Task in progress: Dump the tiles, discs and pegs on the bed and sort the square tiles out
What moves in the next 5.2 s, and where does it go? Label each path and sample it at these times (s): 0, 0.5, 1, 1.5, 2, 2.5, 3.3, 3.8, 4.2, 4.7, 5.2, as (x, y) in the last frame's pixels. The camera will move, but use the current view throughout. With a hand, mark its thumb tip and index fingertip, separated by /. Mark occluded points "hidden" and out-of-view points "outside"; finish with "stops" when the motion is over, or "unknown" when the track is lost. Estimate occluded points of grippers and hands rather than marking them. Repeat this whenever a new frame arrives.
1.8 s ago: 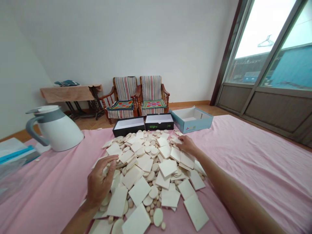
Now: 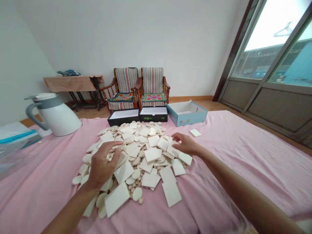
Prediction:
pile of wooden tiles, discs and pegs: (136, 159) (136, 159) (136, 159) (139, 159) (138, 160) (138, 159) (140, 160) (132, 162) (141, 160) (143, 157) (140, 155)
square wooden tile: (173, 150) (174, 147) (199, 135) (200, 135) stops
left hand: (121, 148)/(122, 144) (119, 135)/(119, 133) (111, 131)/(107, 129) (120, 129)/(111, 129) (124, 127)/(120, 128) (141, 133)/(142, 126) (121, 144)/(126, 130) (96, 167)/(98, 155) (85, 225)/(107, 175) (115, 155)/(124, 146) (101, 228)/(113, 192)
right hand: (173, 145)/(170, 138) (177, 152)/(176, 144) (194, 135)/(198, 129) (191, 138)/(192, 134) (189, 140)/(189, 136) (188, 141)/(189, 137) (188, 141)/(188, 137) (133, 142)/(130, 138) (112, 228)/(98, 197) (117, 159)/(117, 158) (120, 205)/(118, 191)

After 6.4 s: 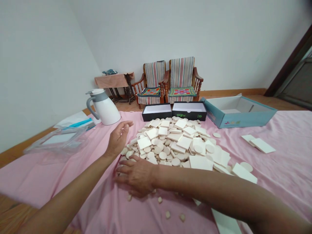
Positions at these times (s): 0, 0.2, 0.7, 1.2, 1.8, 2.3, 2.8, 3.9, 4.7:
pile of wooden tiles, discs and pegs: (178, 153) (177, 152) (178, 156) (169, 154) (168, 155) (180, 157) (186, 156) (188, 156) (188, 153)
left hand: (128, 126)/(132, 123) (137, 138)/(138, 133) (146, 155)/(147, 135) (146, 152)/(146, 133) (152, 139)/(149, 129) (177, 126)/(169, 117) (156, 150)/(157, 135) (179, 140)/(179, 123) (156, 172)/(159, 154)
right hand: (128, 191)/(120, 181) (135, 174)/(133, 168) (180, 143)/(174, 137) (142, 131)/(144, 123) (143, 132)/(148, 131) unknown

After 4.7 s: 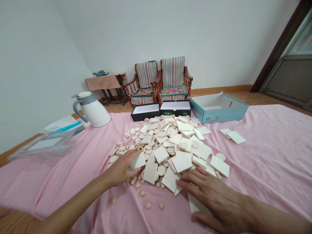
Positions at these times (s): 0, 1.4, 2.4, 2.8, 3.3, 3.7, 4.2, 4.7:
pile of wooden tiles, discs and pegs: (170, 150) (168, 149) (169, 146) (167, 145) (164, 148) (165, 144) (163, 146) (160, 146)
square wooden tile: (137, 161) (121, 173) (117, 171) (116, 168) (147, 131) hidden hidden hidden
left hand: (140, 169)/(144, 152) (124, 181)/(133, 163) (120, 182)/(125, 166) (119, 175)/(121, 167) (154, 137)/(151, 127) (186, 186)/(191, 163) (174, 157)/(177, 147) (167, 150)/(168, 151)
right hand: (196, 218)/(177, 189) (176, 186)/(169, 178) (136, 163)/(137, 157) (138, 166)/(136, 151) (165, 127)/(163, 120) (195, 154)/(191, 138) (175, 145)/(172, 134) (170, 136)/(168, 136)

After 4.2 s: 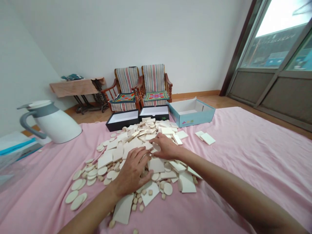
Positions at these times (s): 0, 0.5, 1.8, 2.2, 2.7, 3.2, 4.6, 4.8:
square wooden tile: (181, 135) (181, 135) (181, 135) (188, 131) (199, 135) stops
square wooden tile: hidden hidden (176, 138) (176, 138) (176, 137) (199, 129) hidden hidden
left hand: (151, 170)/(154, 158) (143, 164)/(144, 164) (136, 158)/(137, 157) stops
right hand: (153, 156)/(150, 144) (147, 146)/(145, 147) (187, 133)/(182, 127) (188, 135)/(189, 130) (174, 142)/(176, 136) (176, 129)/(175, 123) (188, 136)/(192, 129) (182, 136)/(184, 130)

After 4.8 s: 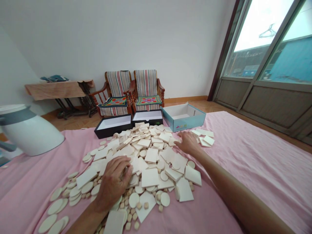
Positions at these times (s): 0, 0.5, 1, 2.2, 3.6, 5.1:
square wooden tile: (173, 141) (180, 136) (216, 135) stops
square wooden tile: (179, 162) (179, 162) (179, 162) (179, 162) (174, 156) (218, 142)
right hand: (177, 141)/(179, 135) (182, 140)/(184, 134) (174, 145)/(173, 138) (167, 135)/(165, 132) (175, 152)/(170, 146) (182, 161)/(175, 145)

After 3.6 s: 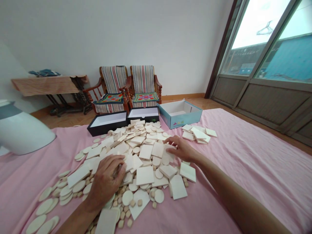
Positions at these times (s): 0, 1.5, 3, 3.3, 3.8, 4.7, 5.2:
square wooden tile: (168, 153) (212, 139) hidden hidden hidden hidden hidden
square wooden tile: hidden hidden hidden hidden (154, 134) (192, 130) (199, 132)
right hand: (169, 149)/(165, 143) (176, 158)/(170, 142) (170, 137)/(165, 132) (169, 139)/(166, 137) (155, 135)/(153, 133) (191, 135)/(192, 125) (169, 156)/(165, 146)

